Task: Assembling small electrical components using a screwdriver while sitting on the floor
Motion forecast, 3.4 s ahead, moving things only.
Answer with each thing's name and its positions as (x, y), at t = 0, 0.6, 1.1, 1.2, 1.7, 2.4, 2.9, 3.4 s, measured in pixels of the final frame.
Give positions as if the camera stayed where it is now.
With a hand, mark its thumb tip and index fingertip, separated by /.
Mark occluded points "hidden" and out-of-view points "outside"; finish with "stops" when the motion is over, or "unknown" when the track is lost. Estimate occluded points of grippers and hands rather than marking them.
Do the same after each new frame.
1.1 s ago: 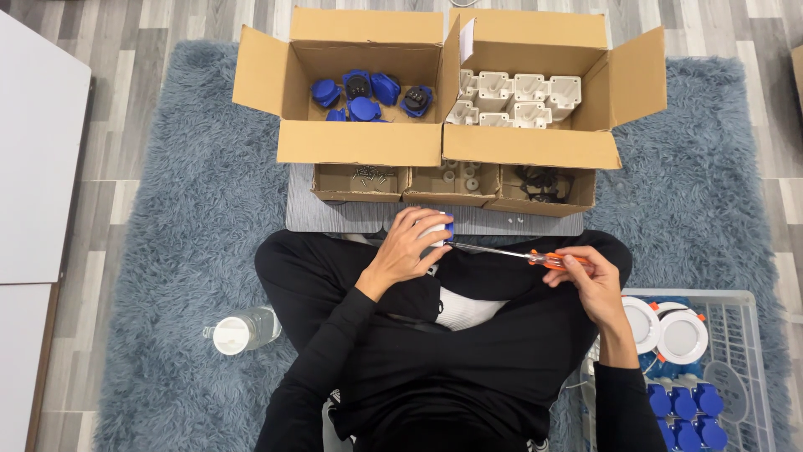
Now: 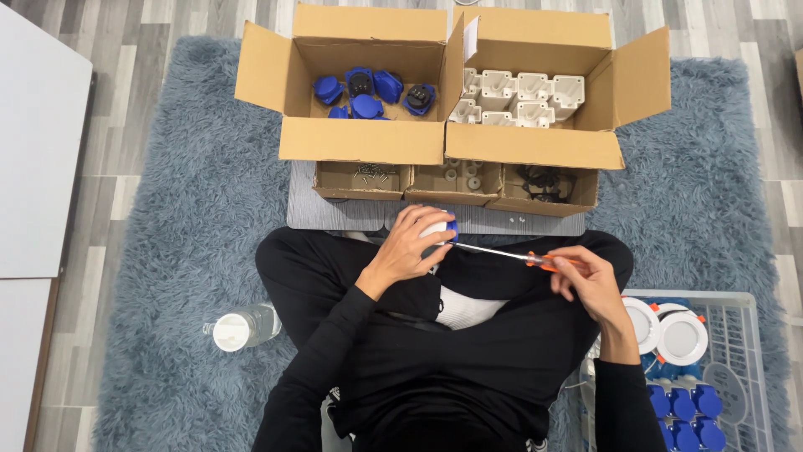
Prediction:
orange-handled screwdriver: (526, 259) (525, 258) (523, 259) (523, 259) (525, 261) (531, 265) (532, 266) (540, 275)
right hand: (561, 259)/(551, 253) (558, 257)/(550, 251) (556, 253)/(548, 244) (553, 258)/(549, 246) (557, 256)/(546, 255) (565, 268)/(556, 261) (569, 269)/(559, 261) (575, 281)/(567, 272)

